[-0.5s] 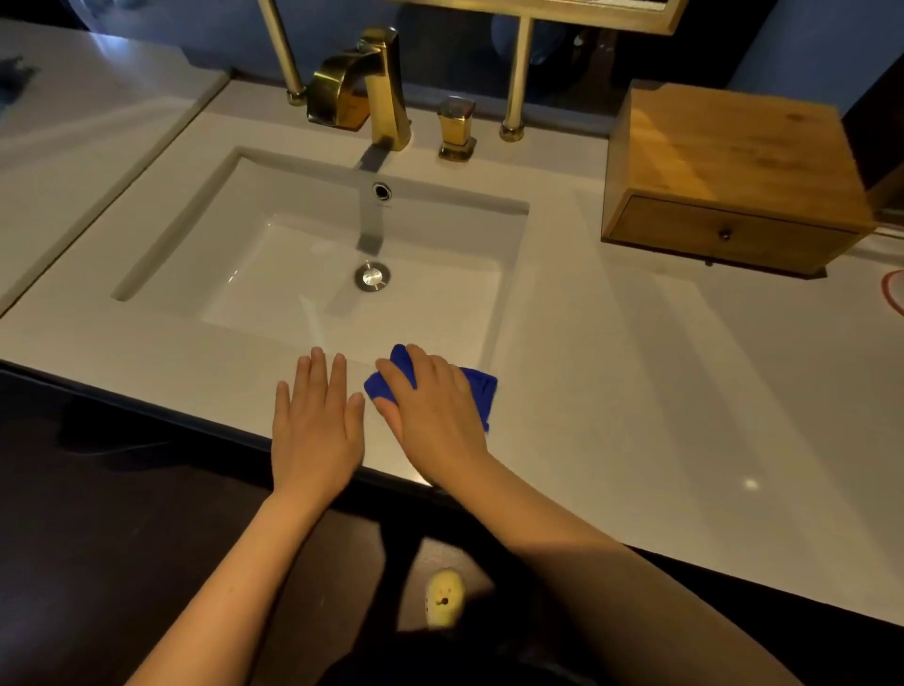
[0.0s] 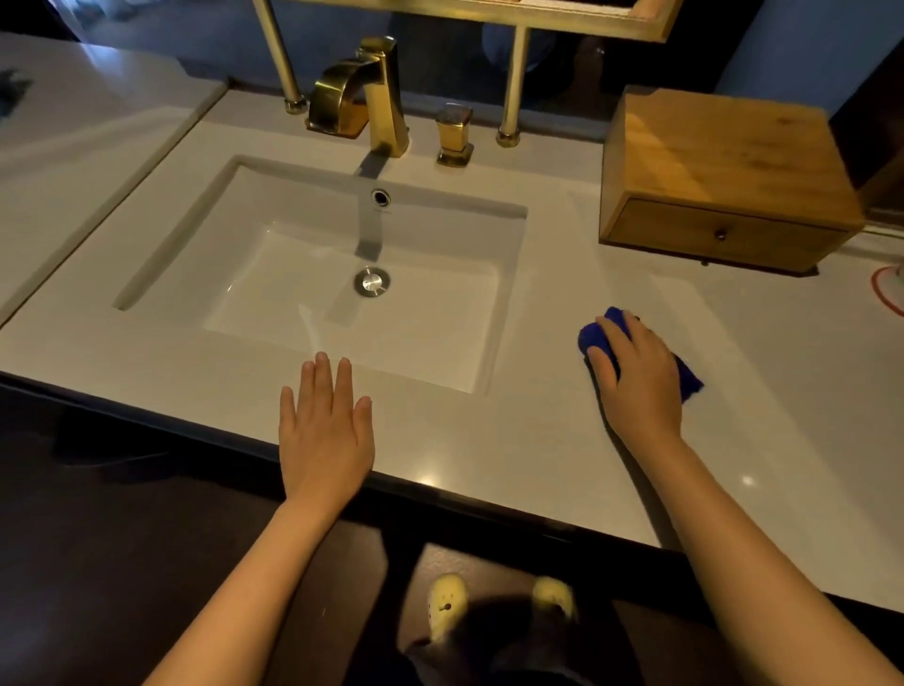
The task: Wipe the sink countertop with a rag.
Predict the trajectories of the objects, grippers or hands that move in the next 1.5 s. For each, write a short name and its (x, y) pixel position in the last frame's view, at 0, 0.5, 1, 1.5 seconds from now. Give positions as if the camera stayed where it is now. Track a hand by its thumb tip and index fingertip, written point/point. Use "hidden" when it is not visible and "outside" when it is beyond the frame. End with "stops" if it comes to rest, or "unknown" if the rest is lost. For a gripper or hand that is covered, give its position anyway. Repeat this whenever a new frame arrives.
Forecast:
blue rag: (636, 354) (464, 454) (468, 407) (484, 420)
right hand: (595, 347)/(602, 322) (412, 496)/(417, 431) (481, 434)/(477, 384) (460, 443)/(463, 388)

